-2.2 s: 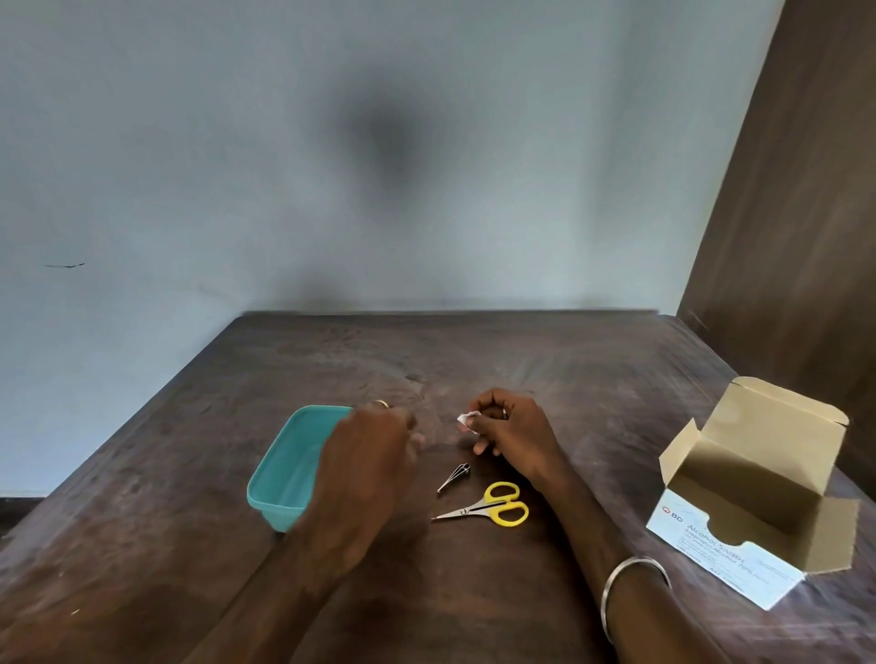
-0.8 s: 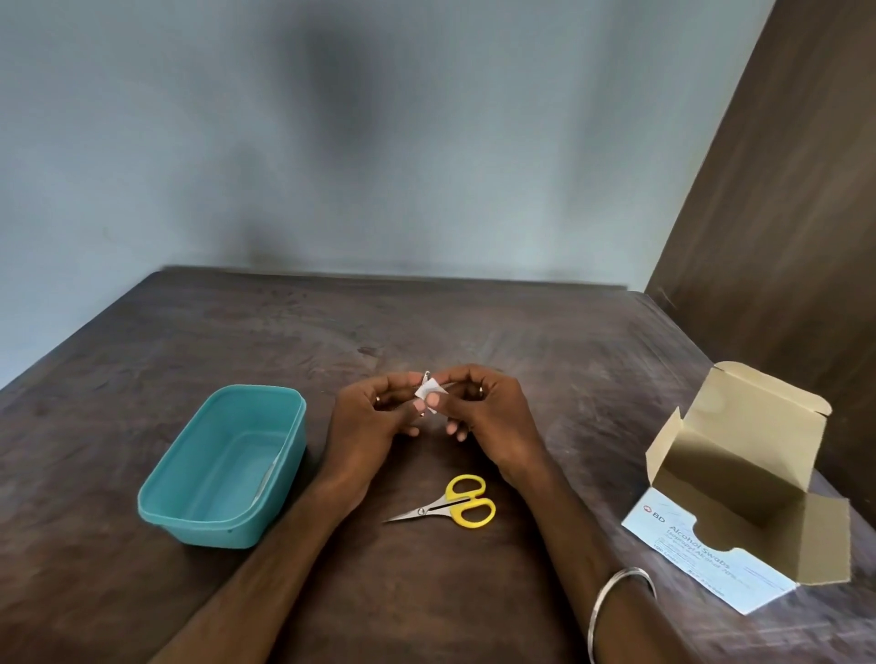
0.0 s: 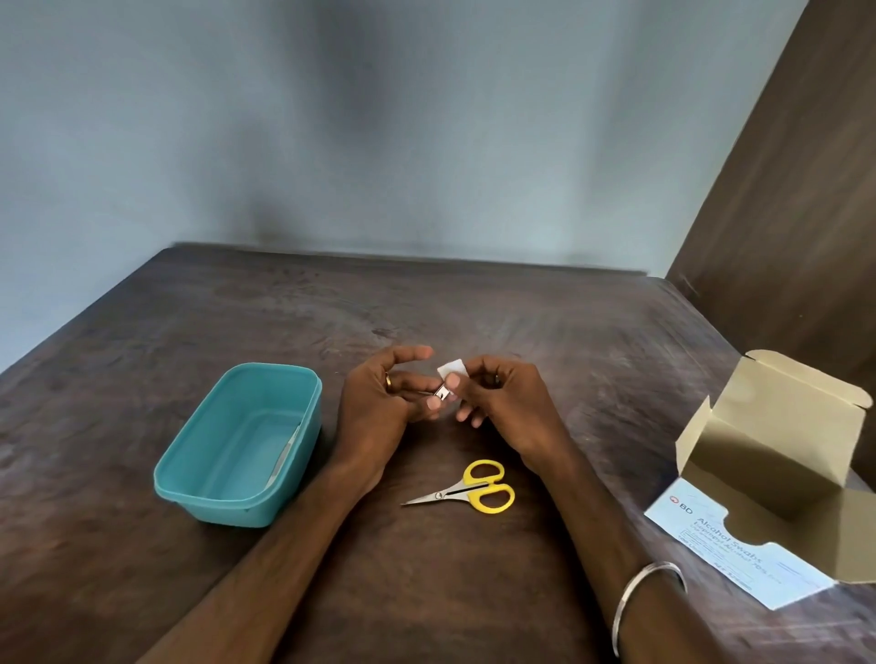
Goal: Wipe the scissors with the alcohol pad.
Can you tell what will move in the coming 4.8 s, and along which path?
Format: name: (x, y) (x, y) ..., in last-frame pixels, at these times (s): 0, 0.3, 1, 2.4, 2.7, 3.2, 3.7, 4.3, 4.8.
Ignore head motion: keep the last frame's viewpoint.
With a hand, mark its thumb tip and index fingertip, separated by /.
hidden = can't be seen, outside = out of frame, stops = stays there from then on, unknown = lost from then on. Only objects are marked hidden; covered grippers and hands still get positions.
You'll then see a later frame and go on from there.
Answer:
metal nail clipper: (443, 393) (443, 391) (444, 386) (441, 369) (439, 381) (444, 394) (446, 395) (446, 393) (433, 384)
white alcohol pad: (453, 371) (450, 373) (461, 365) (473, 353) (456, 369) (459, 361) (466, 358) (467, 356) (462, 367)
left hand: (437, 406)/(430, 352) (436, 406)/(430, 351) (447, 408)/(441, 357) (428, 377)/(431, 360) (436, 379)/(440, 365) (446, 390)/(452, 384) (446, 394)/(451, 388) (444, 394)/(450, 386) (431, 371)/(431, 366)
right hand: (450, 377)/(444, 373) (449, 377)/(443, 375) (460, 365)/(448, 380) (468, 353)/(464, 363) (455, 372)/(463, 356) (456, 360)/(452, 384) (462, 356)/(458, 385) (464, 354)/(457, 377) (460, 365)/(456, 363)

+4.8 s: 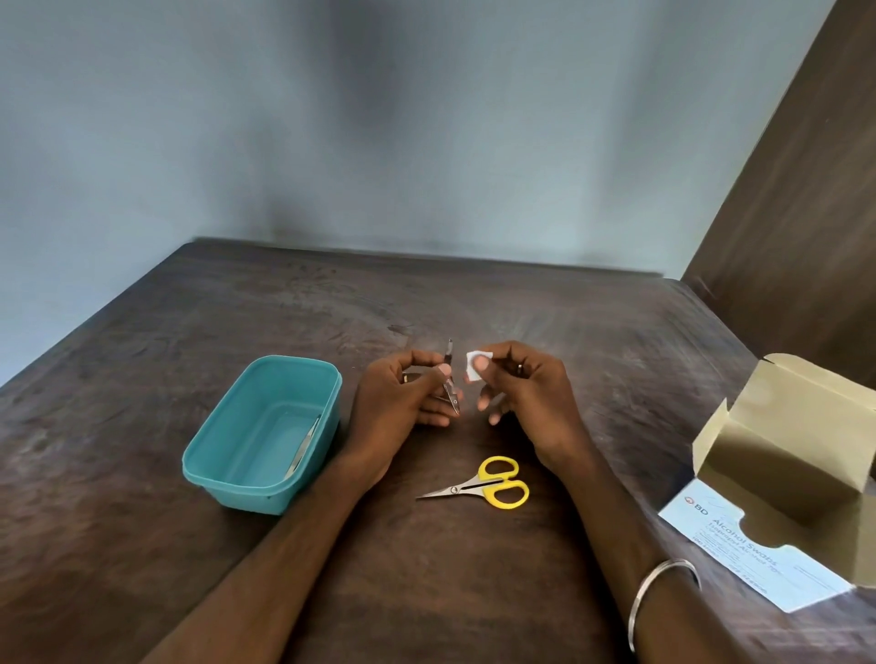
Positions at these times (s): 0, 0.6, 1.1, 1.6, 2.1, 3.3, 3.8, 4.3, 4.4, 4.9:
metal nail clipper: (450, 381) (459, 395) (450, 387) (451, 384) (453, 383) (466, 392) (467, 393) (457, 390) (453, 379) (450, 373)
white alcohol pad: (478, 364) (471, 384) (463, 383) (460, 384) (465, 390) (472, 374) (472, 371) (467, 376) (467, 384) (461, 391)
left hand: (448, 368)/(448, 363) (458, 368)/(454, 368) (447, 364)/(448, 377) (446, 362)/(446, 374) (444, 358)/(444, 370) (439, 374)/(452, 366) (444, 372)/(454, 361) (448, 369)/(447, 351) (446, 367)/(446, 347) (446, 369)/(443, 343)
right hand: (476, 362)/(472, 360) (452, 398)/(464, 383) (453, 388)/(465, 388) (454, 391)/(451, 377) (455, 397)/(449, 379) (463, 377)/(460, 376) (464, 378)/(456, 361) (460, 385)/(459, 365) (455, 398)/(455, 364) (454, 409)/(452, 359)

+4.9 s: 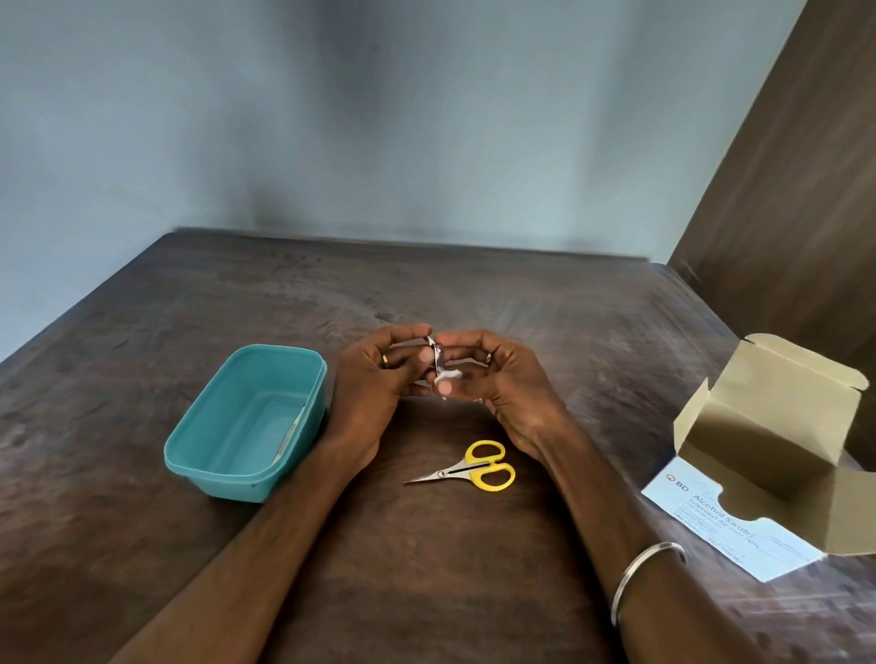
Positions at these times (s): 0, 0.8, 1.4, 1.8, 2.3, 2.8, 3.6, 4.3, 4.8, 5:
white alcohol pad: (448, 376) (456, 355) (455, 355) (453, 357) (455, 360) (455, 358) (452, 366) (449, 372) (454, 362) (453, 361)
left hand: (432, 355)/(429, 329) (441, 364)/(433, 340) (441, 367)/(432, 318) (442, 369)/(431, 318) (446, 375)/(437, 319) (444, 369)/(430, 314) (440, 370)/(440, 346) (439, 367)/(442, 345) (447, 383)/(445, 344) (447, 380)/(445, 342)
right hand: (441, 395)/(438, 345) (446, 359)/(449, 353) (454, 355)/(449, 344) (455, 354)/(446, 346) (456, 364)/(444, 334) (452, 362)/(448, 341) (442, 372)/(448, 334) (444, 374)/(448, 326) (451, 365)/(458, 316) (451, 366)/(457, 319)

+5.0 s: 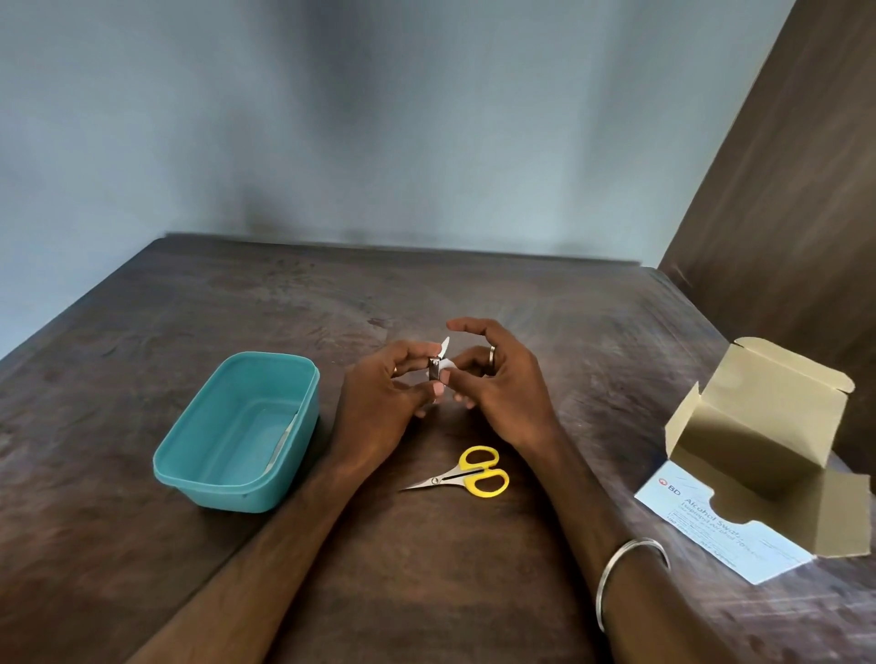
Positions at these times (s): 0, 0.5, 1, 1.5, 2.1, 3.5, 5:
left hand: (440, 386)/(438, 347) (445, 385)/(439, 339) (425, 377)/(431, 340) (429, 377)/(434, 341) (432, 379)/(435, 343) (438, 384)/(441, 350) (426, 369)/(430, 353)
right hand: (444, 372)/(449, 325) (441, 367)/(460, 308) (447, 362)/(476, 299) (446, 365)/(472, 303) (446, 365)/(470, 303) (444, 369)/(457, 316) (444, 370)/(443, 364)

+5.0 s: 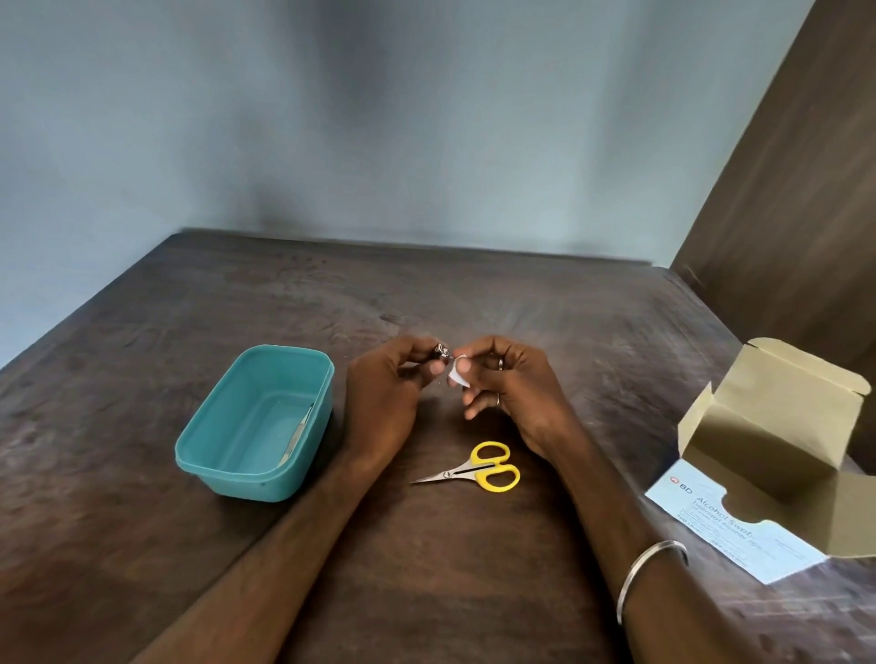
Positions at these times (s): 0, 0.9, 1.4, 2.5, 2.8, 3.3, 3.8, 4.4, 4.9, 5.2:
metal nail clipper: (442, 352) (428, 356) (342, 321) (286, 438) stops
white alcohol pad: (457, 372) (466, 367) (465, 375) (466, 374) (468, 371) (468, 364) (457, 351) (485, 340) stops
yellow-handled scissors: (474, 470) (474, 470) (474, 470) (474, 470) (497, 475) (474, 434) (460, 379) (472, 367) (472, 363) (465, 366)
left hand: (438, 365)/(443, 349) (432, 368)/(434, 354) (356, 328)/(346, 294) (464, 451)/(440, 442) (517, 449)/(490, 446) (487, 420)/(481, 410) (458, 368)/(455, 366) (479, 370)/(468, 369) (458, 343)/(464, 351) (444, 340)/(448, 357)
right hand: (457, 366)/(455, 360) (475, 354)/(475, 359) (470, 360)/(469, 365) (473, 359)/(473, 367) (478, 354)/(479, 362) (478, 350)/(475, 362) (465, 342)/(464, 346) (492, 326)/(490, 333) (490, 331)/(490, 340) (488, 334)/(487, 342)

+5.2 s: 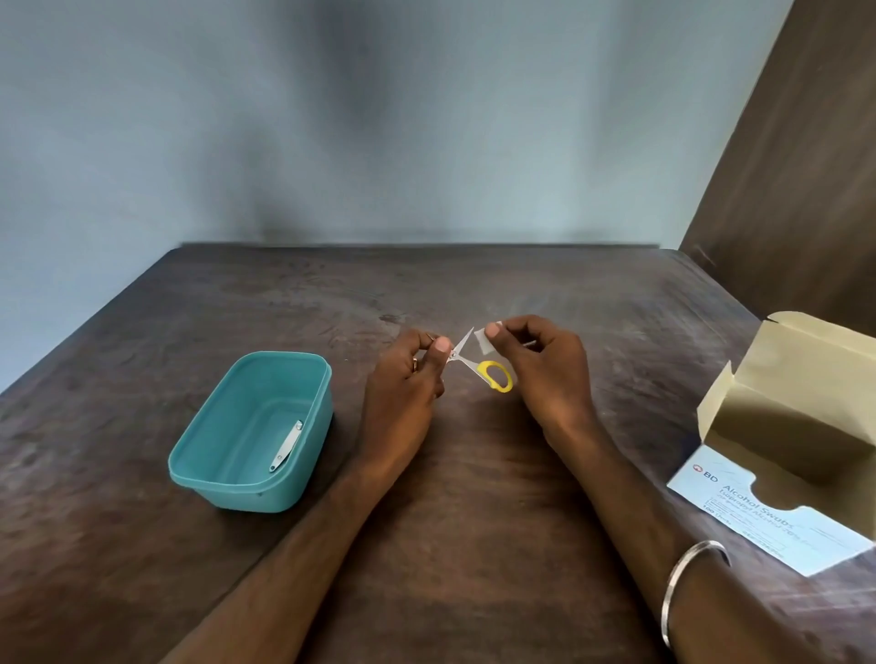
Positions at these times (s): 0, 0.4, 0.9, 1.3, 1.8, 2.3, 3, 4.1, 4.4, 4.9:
white alcohol pad: (485, 340) (464, 349) (462, 351) (459, 354) (457, 346) (465, 344) (492, 328) (452, 377) stops
yellow-handled scissors: (467, 361) (470, 363) (471, 370) (465, 371) (462, 372) (463, 369) (443, 338) (441, 340) stops
left hand: (443, 335)/(448, 353) (442, 332)/(446, 358) (443, 338)/(446, 363) (444, 341)/(448, 367) (438, 341)/(442, 368) (440, 340)/(446, 367) (437, 356)/(445, 344) (443, 337)/(443, 351) stops
right hand: (489, 326)/(489, 335) (471, 339)/(463, 341) (462, 354)/(460, 350) (461, 353)/(454, 361) (456, 350)/(450, 356) (466, 341)/(461, 349) (493, 326)/(488, 329) (454, 365)/(451, 372) stops

